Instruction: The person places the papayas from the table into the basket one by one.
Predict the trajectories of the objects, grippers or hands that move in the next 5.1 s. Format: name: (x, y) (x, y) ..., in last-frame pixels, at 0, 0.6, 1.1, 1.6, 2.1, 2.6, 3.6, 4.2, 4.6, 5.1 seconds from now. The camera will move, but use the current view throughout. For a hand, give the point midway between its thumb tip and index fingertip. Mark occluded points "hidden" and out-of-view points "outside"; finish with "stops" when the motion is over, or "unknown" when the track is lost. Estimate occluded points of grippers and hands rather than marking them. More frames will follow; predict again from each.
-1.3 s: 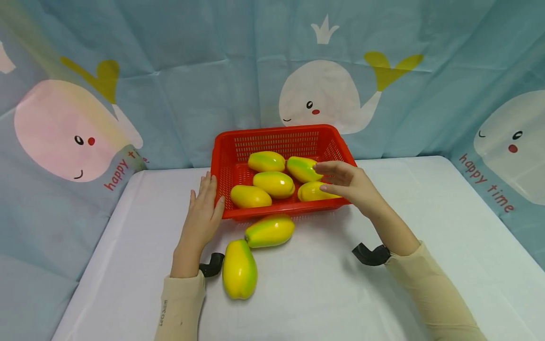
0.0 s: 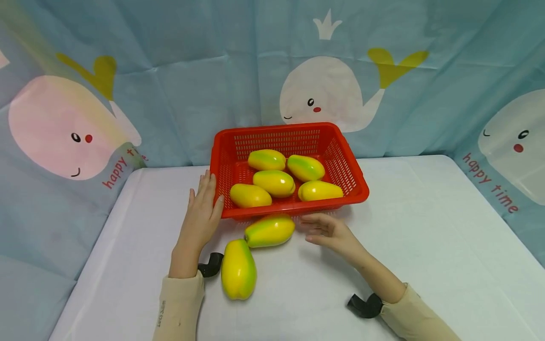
yellow-green papaya: (270, 231) (270, 231) (270, 232) (268, 235) (265, 238) stops
right hand: (299, 230) (287, 226) (286, 228) (276, 235) (268, 241) stops

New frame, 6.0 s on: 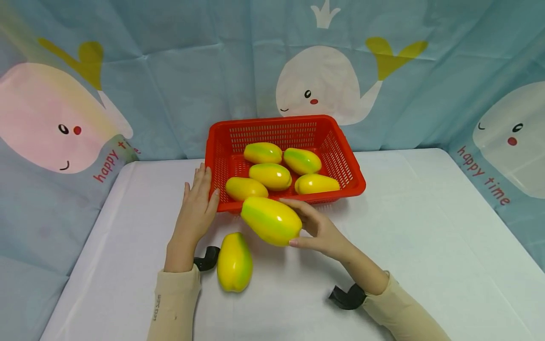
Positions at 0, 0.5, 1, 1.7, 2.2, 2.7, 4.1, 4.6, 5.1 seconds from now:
yellow-green papaya: (272, 221) (300, 180) (304, 164) (296, 165) (291, 164) stops
right hand: (278, 221) (307, 183) (306, 164) (295, 163) (290, 164) (294, 162) (306, 189) (269, 244) (243, 268)

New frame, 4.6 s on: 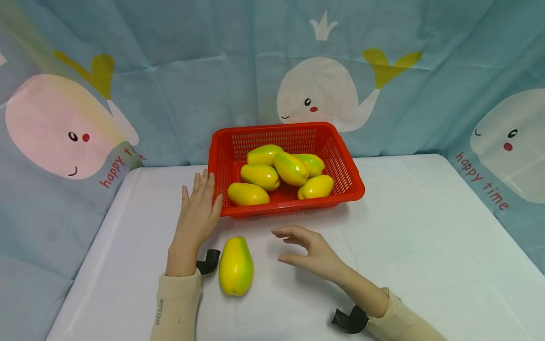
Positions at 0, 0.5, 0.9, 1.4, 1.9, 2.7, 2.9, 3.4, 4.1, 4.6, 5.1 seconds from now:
yellow-green papaya: (236, 266) (236, 266) (236, 266) (236, 265) (240, 256) (240, 255) (242, 257) (255, 260) (271, 249) (276, 241) (282, 231)
right hand: (270, 247) (244, 270) (235, 270) (228, 270) (238, 257) (234, 260) (236, 260) (253, 261) (271, 249) (279, 241) (287, 231)

